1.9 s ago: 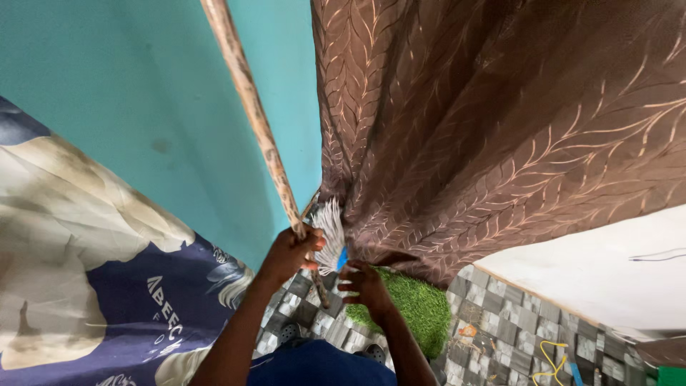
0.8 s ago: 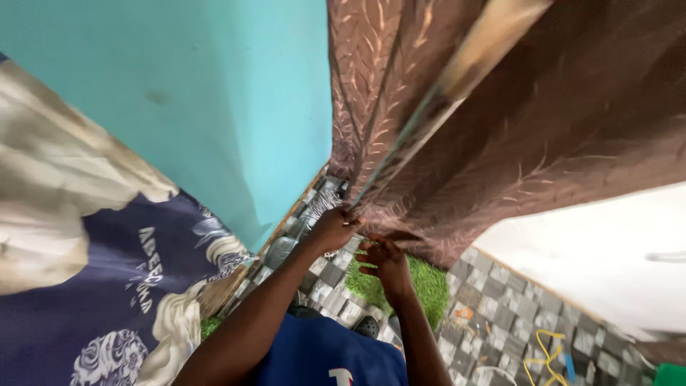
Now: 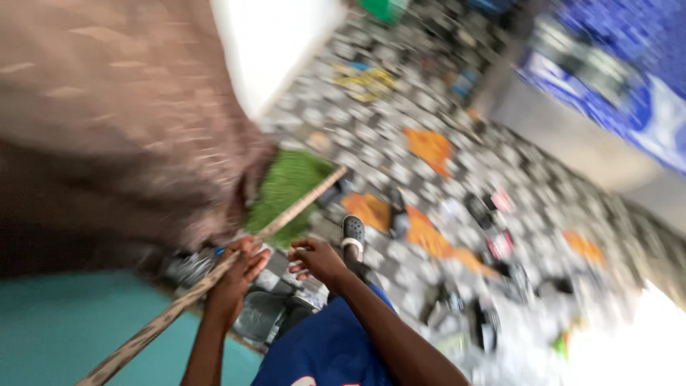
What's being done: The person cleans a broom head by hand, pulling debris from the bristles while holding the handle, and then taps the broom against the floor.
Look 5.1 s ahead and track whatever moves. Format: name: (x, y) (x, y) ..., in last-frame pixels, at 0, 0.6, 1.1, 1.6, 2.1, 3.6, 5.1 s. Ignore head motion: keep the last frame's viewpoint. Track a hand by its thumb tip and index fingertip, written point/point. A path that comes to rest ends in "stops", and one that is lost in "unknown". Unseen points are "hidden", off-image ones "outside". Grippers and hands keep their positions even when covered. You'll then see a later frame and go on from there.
leopard-patterned broom handle: (225, 266) (368, 237) (394, 267) (408, 245) (407, 246) outside (312, 317)
left hand: (243, 249)/(252, 243) (369, 245)/(368, 232) (425, 291)/(426, 285) (452, 286)/(444, 295) (449, 278)/(435, 297) outside outside
right hand: (296, 252)/(293, 246) (393, 233)/(390, 230) (439, 304)/(439, 294) outside outside outside outside

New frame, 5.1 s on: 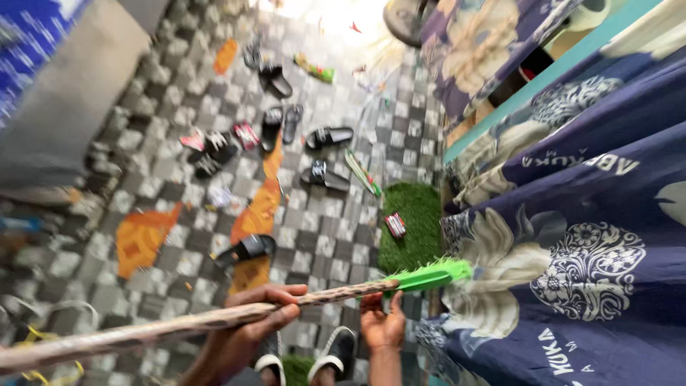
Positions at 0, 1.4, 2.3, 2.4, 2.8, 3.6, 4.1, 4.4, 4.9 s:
leopard-patterned broom handle: (236, 315) outside outside outside outside outside outside outside outside
green broom head: (429, 277) (380, 307) (225, 292) (234, 290) (44, 380) (105, 359) (124, 364) (104, 370) (281, 276)
left hand: (290, 315)/(294, 314) outside outside outside unknown
right hand: (402, 295)/(388, 290) (368, 223)/(359, 228) (231, 283)/(284, 244) (275, 278)/(295, 238) (218, 308)/(206, 246) (233, 302)/(212, 249) (210, 305)/(190, 276) (219, 318)/(203, 286) (306, 241)/(303, 226)

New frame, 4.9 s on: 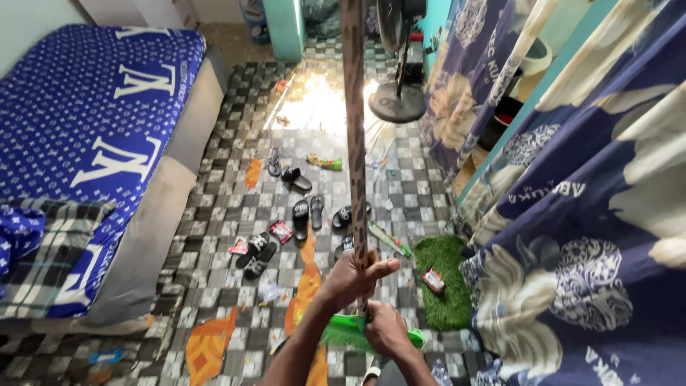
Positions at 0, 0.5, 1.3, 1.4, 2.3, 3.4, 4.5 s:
leopard-patterned broom handle: (357, 182) (359, 133) (371, 44) (367, 37) outside outside outside
green broom head: (367, 335) (391, 276) (393, 141) (387, 124) (364, 25) outside outside
left hand: (394, 268)/(367, 276) (403, 192)/(386, 200) (398, 71)/(384, 82) (400, 60)/(382, 67) outside outside outside
right hand: (367, 323)/(362, 315) (392, 273)/(381, 269) (375, 156)/(376, 155) (371, 141)/(370, 139) (348, 44)/(349, 45) outside outside

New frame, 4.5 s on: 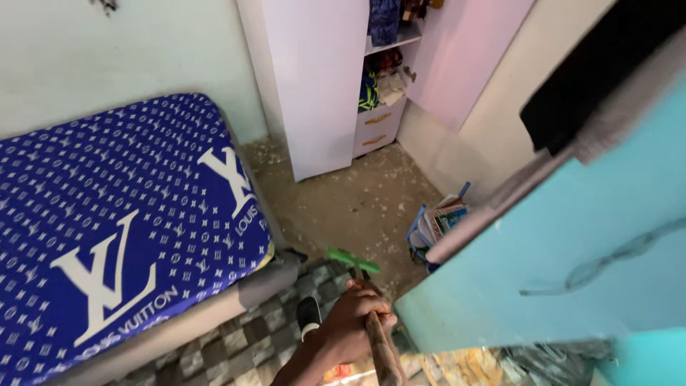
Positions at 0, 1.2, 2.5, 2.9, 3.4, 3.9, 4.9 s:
leopard-patterned broom handle: (373, 322) (415, 132) (440, 175) (404, 200) (413, 156) (344, 152) (387, 173)
green broom head: (353, 262) (409, 111) (421, 148) (366, 170) (385, 139) (338, 128) (356, 160)
left hand: (390, 321)/(384, 319) (387, 92)/(381, 100) (322, 106)/(320, 116) (341, 98)/(343, 107) (313, 92)/(316, 101) (305, 101)/(303, 113) (283, 105)/(287, 113)
right hand: (364, 306)/(361, 303) (405, 131)/(405, 129) (394, 188)/(396, 191) (392, 189)/(394, 193) (399, 149)/(401, 153) (336, 147)/(342, 152) (373, 168)/(374, 169)

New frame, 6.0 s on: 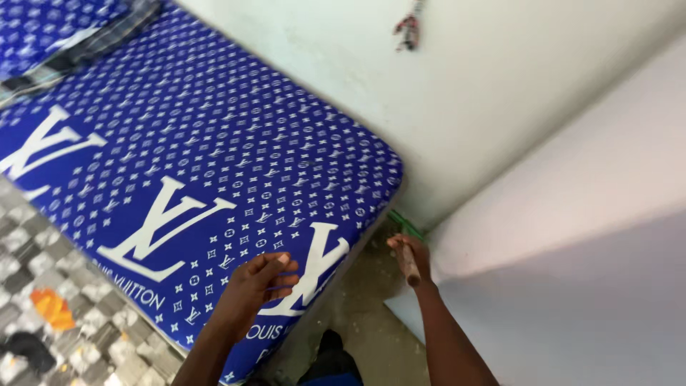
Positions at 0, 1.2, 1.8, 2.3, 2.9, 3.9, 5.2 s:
leopard-patterned broom handle: (406, 255) (380, 381) outside outside outside outside outside
green broom head: (406, 224) (359, 278) (374, 302) outside outside outside outside
left hand: (282, 257)/(289, 261) (319, 269)/(331, 272) (311, 320)/(320, 322) (352, 374)/(362, 371) outside outside outside
right hand: (400, 248)/(401, 237) (368, 357)/(367, 350) outside outside outside outside outside

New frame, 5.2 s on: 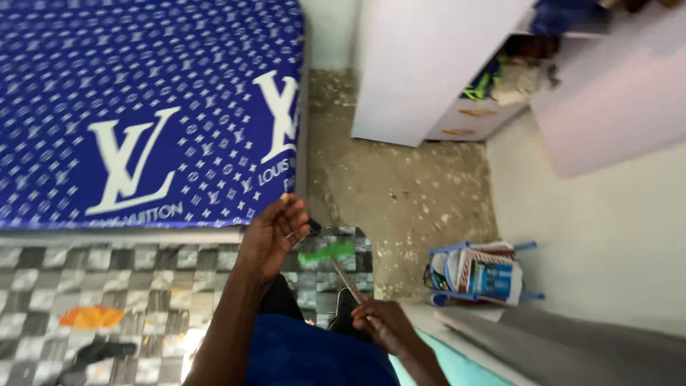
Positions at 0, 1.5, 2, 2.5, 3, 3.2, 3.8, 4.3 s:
leopard-patterned broom handle: (367, 311) outside outside outside outside outside (208, 342) outside
green broom head: (327, 253) (336, 305) outside outside (292, 323) (223, 329) (269, 240) (183, 328)
red snack wrapper: hidden (290, 335) (290, 335) (290, 335) (290, 335) (271, 329) (158, 310) (162, 304)
left hand: (281, 202)/(292, 203) (244, 261)/(253, 267) (235, 340)/(245, 342) (220, 353)/(231, 354) (178, 327)/(190, 333) (160, 282)/(175, 288) (146, 197)/(150, 208) (166, 204)/(174, 214)
right hand: (356, 323)/(358, 317) outside outside outside outside outside (221, 317)/(217, 309) (177, 385)/(175, 379)

